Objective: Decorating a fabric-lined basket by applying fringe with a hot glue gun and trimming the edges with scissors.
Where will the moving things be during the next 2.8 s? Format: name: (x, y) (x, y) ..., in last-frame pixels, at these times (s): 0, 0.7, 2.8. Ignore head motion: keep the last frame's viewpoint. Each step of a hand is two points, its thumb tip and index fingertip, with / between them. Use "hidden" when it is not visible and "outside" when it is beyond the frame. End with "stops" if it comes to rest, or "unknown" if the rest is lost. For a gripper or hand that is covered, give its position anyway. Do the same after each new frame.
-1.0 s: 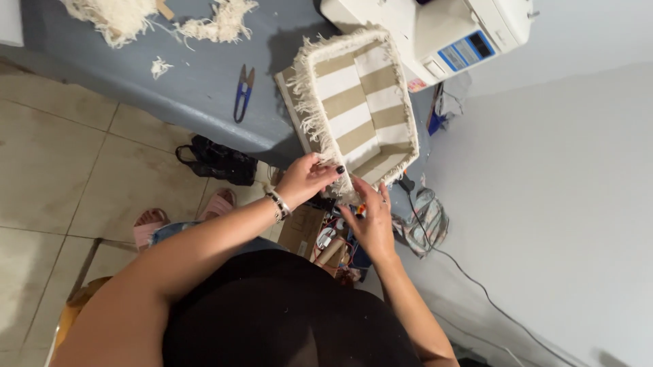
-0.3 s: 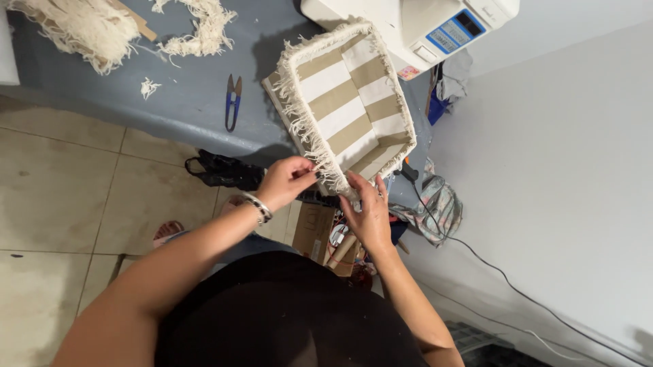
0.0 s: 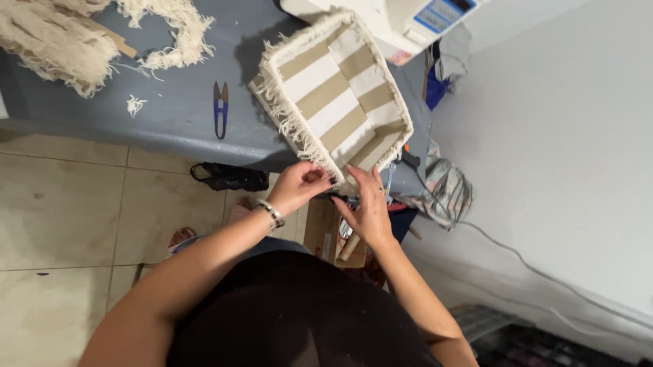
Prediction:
striped fabric-lined basket with fringe: (335, 100) (344, 104) (349, 125)
left hand: (332, 182)/(328, 176) (327, 190)/(326, 190) (196, 234)/(201, 204)
right hand: (331, 199)/(347, 168) (337, 197)/(333, 202) (300, 261)/(284, 240)

